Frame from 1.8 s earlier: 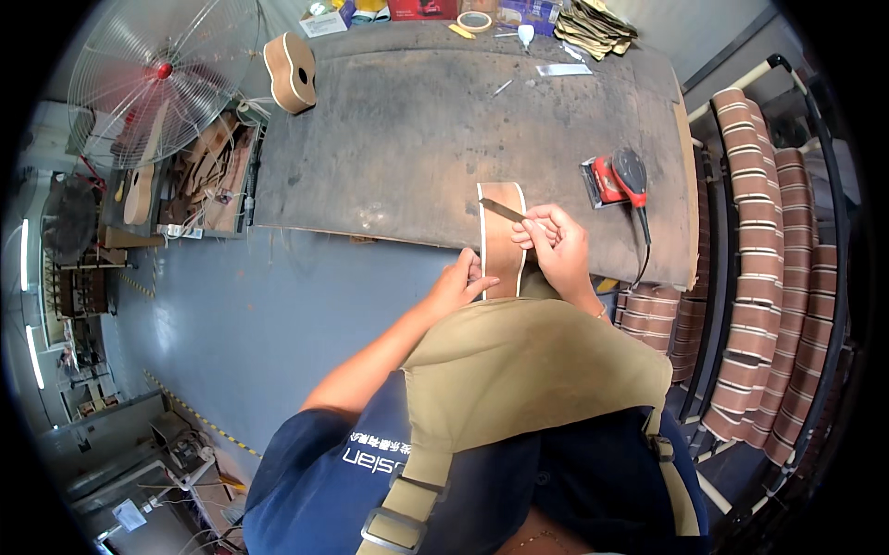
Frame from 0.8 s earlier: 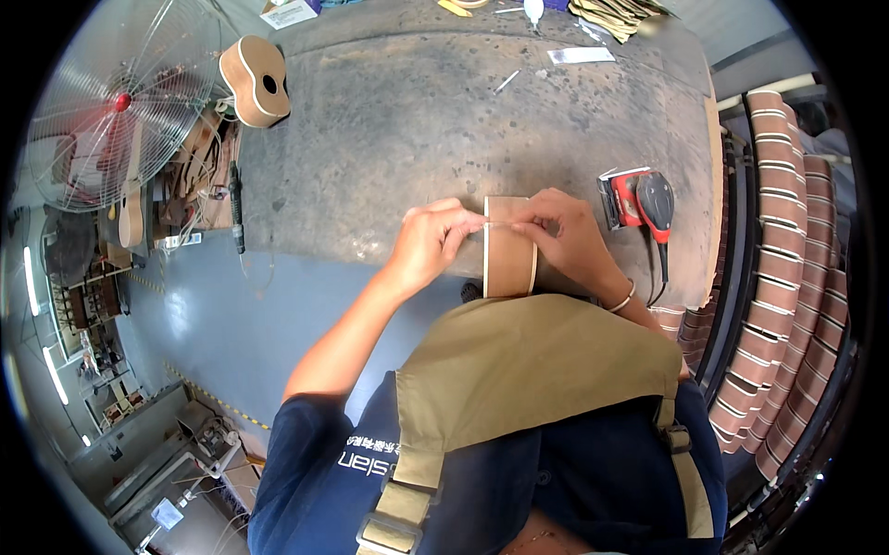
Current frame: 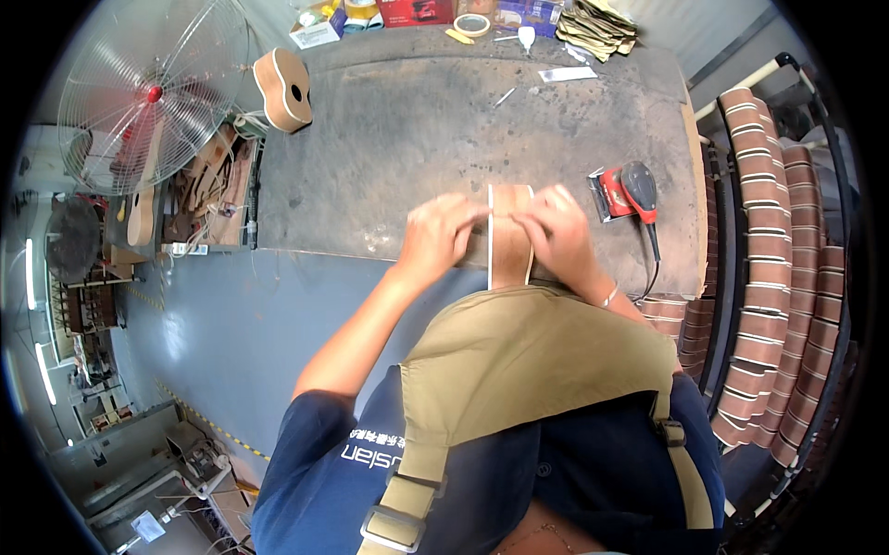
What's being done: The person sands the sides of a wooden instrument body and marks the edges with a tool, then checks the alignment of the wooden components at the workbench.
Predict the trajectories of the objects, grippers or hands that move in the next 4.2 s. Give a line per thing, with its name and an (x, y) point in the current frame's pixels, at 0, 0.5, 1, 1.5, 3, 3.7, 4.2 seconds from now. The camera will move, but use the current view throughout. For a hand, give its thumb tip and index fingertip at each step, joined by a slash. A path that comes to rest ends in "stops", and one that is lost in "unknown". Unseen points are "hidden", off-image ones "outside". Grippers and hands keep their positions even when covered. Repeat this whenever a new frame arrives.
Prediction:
wooden ukulele body with white binding: (510, 239) (513, 228) (502, 234) (513, 218) (513, 220) (513, 191) (480, 222)
thin metal scraper blade: (501, 215) (511, 235) (515, 190) (519, 257) (524, 244) (617, 251) (541, 181)
left hand: (467, 225)/(484, 215) (482, 245)/(496, 238) (501, 190)/(501, 191) (495, 260)/(517, 250) (496, 253)/(505, 246) (493, 216)/(478, 176) (468, 200)/(438, 159)
right hand: (525, 224)/(523, 217) (537, 242)/(527, 232) (535, 195)/(521, 189) (539, 272)/(531, 249) (543, 267)/(532, 242) (604, 261)/(610, 243) (540, 186)/(532, 188)

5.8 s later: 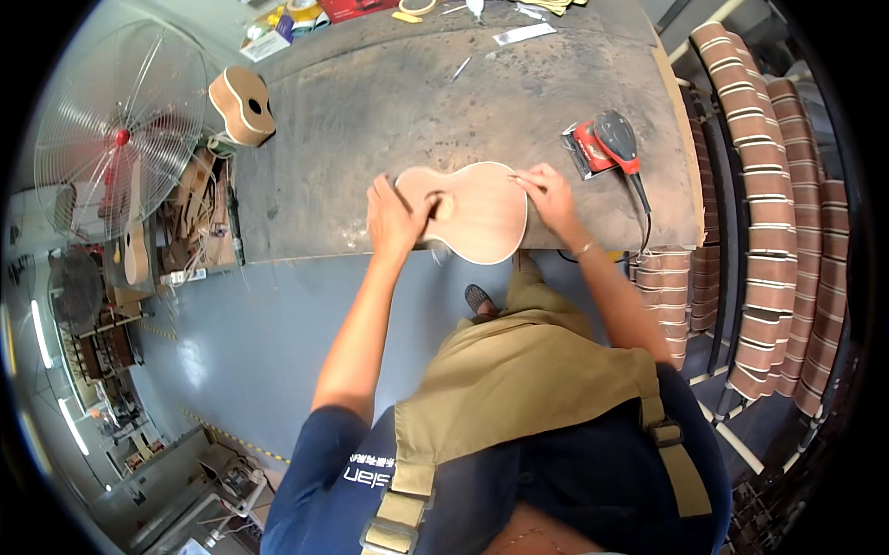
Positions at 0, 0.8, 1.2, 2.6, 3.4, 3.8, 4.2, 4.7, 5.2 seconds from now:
thin metal scraper blade: (521, 179) (529, 216) (512, 173) (526, 277) (558, 238) (506, 137) (445, 141) (508, 187) (485, 269)
left hand: (434, 197)/(387, 178) (442, 213)/(449, 181) (463, 234)/(435, 186) (485, 235)/(465, 178) (417, 170)/(407, 149) (469, 177)/(462, 144) (438, 162)/(426, 142) (434, 159)/(424, 141) (433, 152)/(423, 137)
right hand: (519, 182)/(513, 173) (528, 221)/(523, 214) (511, 178)/(504, 171) (529, 282)/(522, 277) (562, 237)/(557, 239) (503, 141)/(494, 136) (451, 144)/(440, 142) (505, 194)/(493, 192) (481, 274)/(477, 265)

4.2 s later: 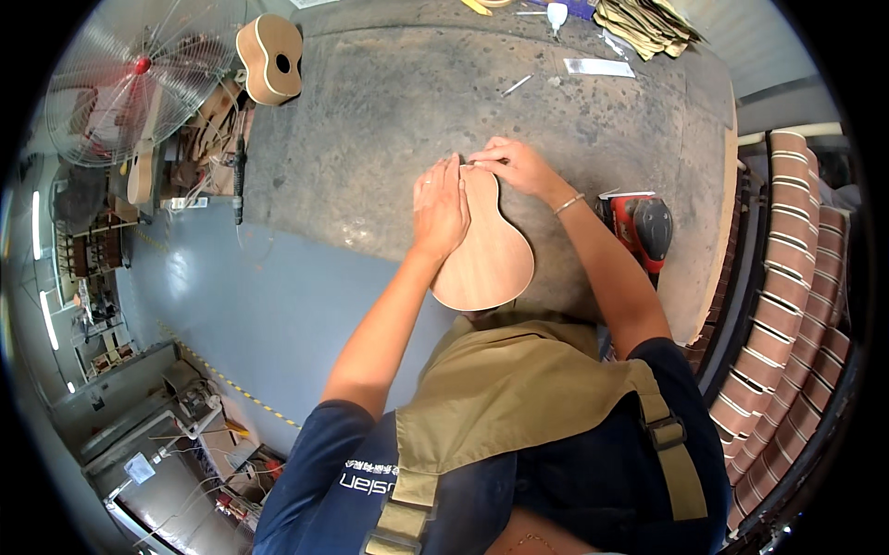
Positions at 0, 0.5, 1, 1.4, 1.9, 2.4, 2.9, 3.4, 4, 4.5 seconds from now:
wooden ukulele body with white binding: (479, 239) (481, 243) (477, 236) (480, 241) (488, 221) (501, 227) (502, 229) (499, 228) (490, 224) (492, 226)
thin metal scraper blade: (475, 160) (525, 230) (475, 304) (499, 302) (511, 139) (564, 208) (522, 268) (476, 277) (559, 212) (525, 242)
left hand: (460, 182)/(455, 156) (458, 177)/(453, 154) (459, 168)/(453, 148) (492, 180)/(481, 148) (484, 237)/(441, 217) (487, 226)/(450, 207) (488, 221)/(449, 209) (489, 220)/(449, 212) (493, 234)/(452, 230) (493, 235)/(454, 227)
right hand: (481, 165)/(470, 158) (519, 236)/(508, 229) (471, 307)/(469, 298) (493, 304)/(487, 293) (508, 143)/(497, 140) (558, 209)/(551, 199) (522, 261)/(526, 249) (480, 282)/(476, 265) (555, 217)/(553, 203) (522, 247)/(514, 235)

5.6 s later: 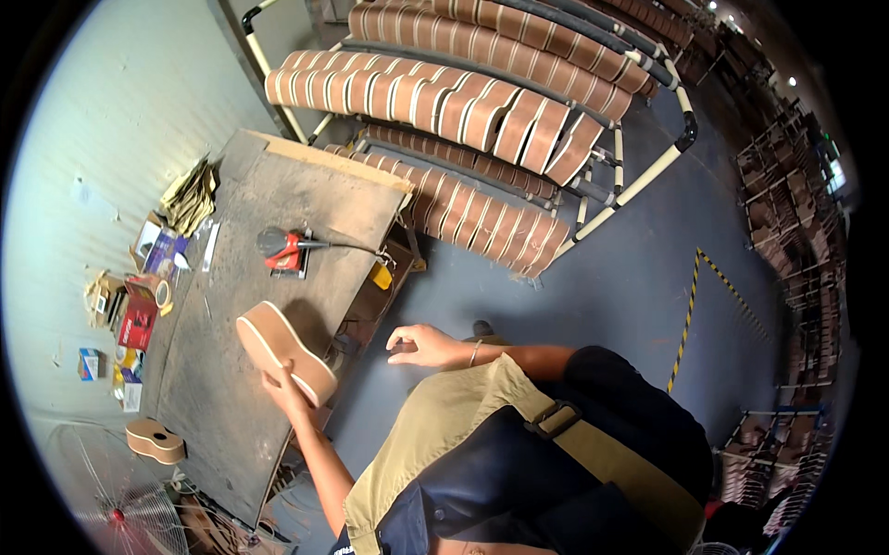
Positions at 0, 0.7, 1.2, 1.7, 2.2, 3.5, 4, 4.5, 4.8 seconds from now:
wooden ukulele body with white binding: (286, 354) (619, 180) (610, 157) (587, 161) stops
wooden ukulele body with white binding: (156, 441) (156, 441) (156, 441) (156, 441) (156, 441) (258, 380) (291, 381) (295, 373) (285, 367)
thin metal scraper blade: (403, 347) (617, 235) hidden hidden hidden (274, 346) (274, 373) (281, 345) (264, 325)
left hand: (287, 364)/(268, 365) (604, 179)/(584, 181) (591, 153)/(568, 173) (437, 338)/(430, 349) (245, 402)/(234, 422) (280, 402)/(259, 415) (355, 384)/(321, 402) (343, 383)/(313, 388) (328, 404)/(308, 387)
right hand: (391, 359)/(392, 345) (612, 229)/(605, 223) (619, 185)/(613, 186) (609, 162)/(593, 166) (565, 161)/(579, 148) (278, 350)/(279, 349) (282, 369)/(273, 369) (290, 345)/(285, 346) (270, 325)/(265, 324)

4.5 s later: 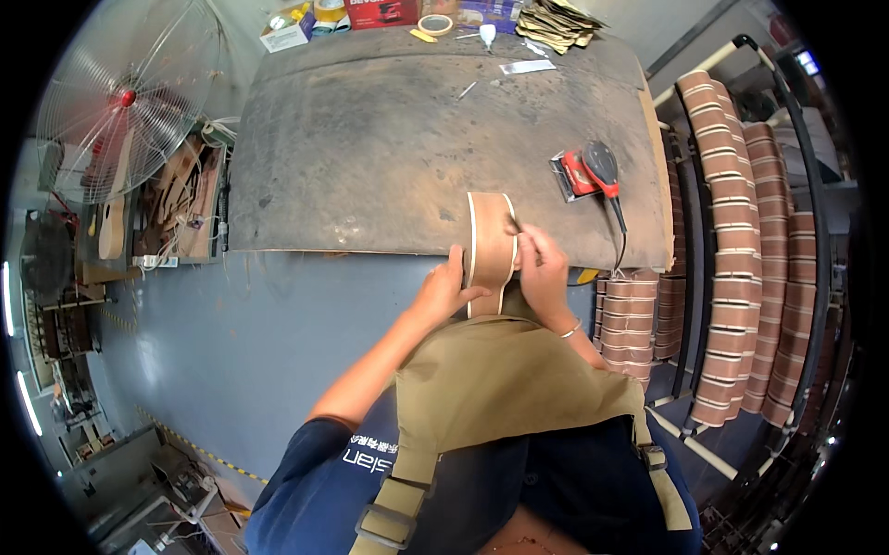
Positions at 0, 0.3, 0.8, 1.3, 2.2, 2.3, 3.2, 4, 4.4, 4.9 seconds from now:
wooden ukulele body with white binding: (490, 253) (489, 234) (491, 217) (494, 185) (496, 189) (496, 185) (494, 214) (489, 213) (490, 217) (490, 200)
thin metal scraper blade: (515, 225) (508, 183) (467, 200) (477, 208) (474, 205) (476, 214) (476, 245) (477, 237) (486, 202) (494, 166)
left hand: (485, 294)/(461, 261) (455, 289)/(455, 254) (457, 200)/(460, 203) (445, 213)/(463, 212) (447, 206)/(458, 206) (445, 212)/(459, 212) (453, 250)/(465, 244) (449, 241)/(465, 236) (455, 277)/(458, 276) (482, 163)/(482, 164)
right hand: (524, 238)/(515, 229) (514, 191)/(509, 183) (480, 199)/(481, 200) (499, 210)/(498, 209) (493, 203)/(489, 201) (496, 211)/(494, 208) (503, 259)/(493, 245) (509, 252)/(492, 239) (498, 278)/(487, 269) (515, 171)/(506, 165)

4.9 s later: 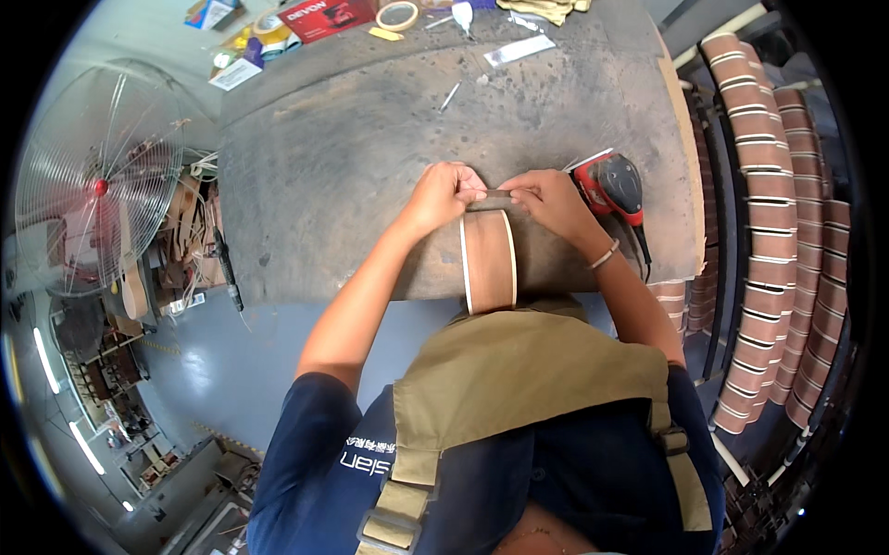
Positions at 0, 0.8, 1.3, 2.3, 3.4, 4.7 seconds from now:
wooden ukulele body with white binding: (488, 261) (487, 261) (486, 250) (487, 265) (480, 276) (491, 296)
thin metal scraper blade: (493, 193) (490, 204) (496, 264) (498, 240) (572, 266) (492, 225)
left hand: (478, 192)/(478, 192) (470, 205)/(476, 205) (472, 266)/(480, 266) (473, 246)/(484, 241) (439, 278)/(436, 253) (471, 271)/(446, 271)
right hand: (518, 197)/(506, 189) (516, 202)/(500, 198) (532, 268)/(514, 248) (535, 242)/(514, 230) (581, 291)/(578, 272) (513, 235)/(511, 226)

